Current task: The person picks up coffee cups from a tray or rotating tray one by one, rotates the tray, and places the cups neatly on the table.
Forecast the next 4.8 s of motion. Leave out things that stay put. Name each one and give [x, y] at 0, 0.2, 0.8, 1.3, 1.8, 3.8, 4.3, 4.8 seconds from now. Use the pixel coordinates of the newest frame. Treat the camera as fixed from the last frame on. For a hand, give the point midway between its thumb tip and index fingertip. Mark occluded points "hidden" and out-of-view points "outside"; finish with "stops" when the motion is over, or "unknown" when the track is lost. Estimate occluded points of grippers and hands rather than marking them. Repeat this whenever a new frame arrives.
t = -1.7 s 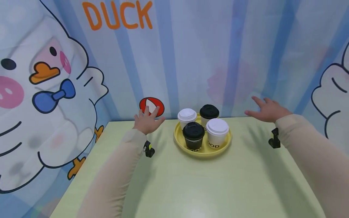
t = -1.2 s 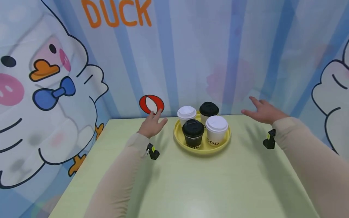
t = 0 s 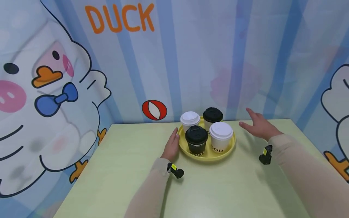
right hand: [237, 115] [237, 115] [228, 106] [210, 106] [207, 112] unknown

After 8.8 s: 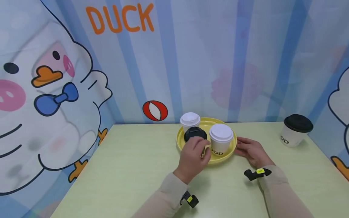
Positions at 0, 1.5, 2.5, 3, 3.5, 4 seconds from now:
left hand: [204, 142] [209, 156] [198, 155] [193, 154] [193, 154] [217, 158]

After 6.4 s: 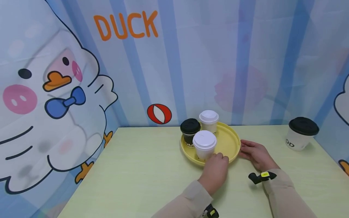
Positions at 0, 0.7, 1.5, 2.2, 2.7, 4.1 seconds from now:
left hand: [219, 160] [214, 161] [211, 161] [226, 156] [224, 158] [211, 160]

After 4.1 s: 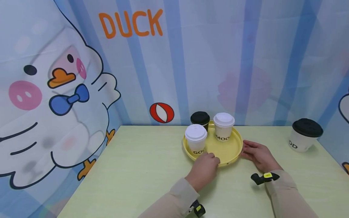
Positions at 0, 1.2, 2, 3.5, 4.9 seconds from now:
white coffee cup with white lid: [224, 127] [224, 127] [224, 127] [224, 127] [237, 111]
left hand: [213, 160] [206, 160] [181, 142] [184, 136] [184, 135]
right hand: [237, 141] [238, 141] [238, 141] [238, 109] [236, 104]

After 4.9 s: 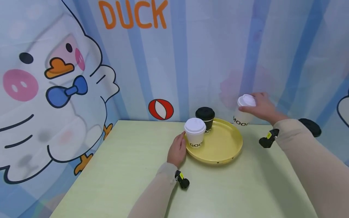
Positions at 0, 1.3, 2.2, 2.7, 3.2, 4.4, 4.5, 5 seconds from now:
white coffee cup with white lid: [244, 110] [275, 131] [276, 134] stops
right hand: [237, 103] [266, 122] [267, 125] [264, 118] [246, 109] [236, 138] stops

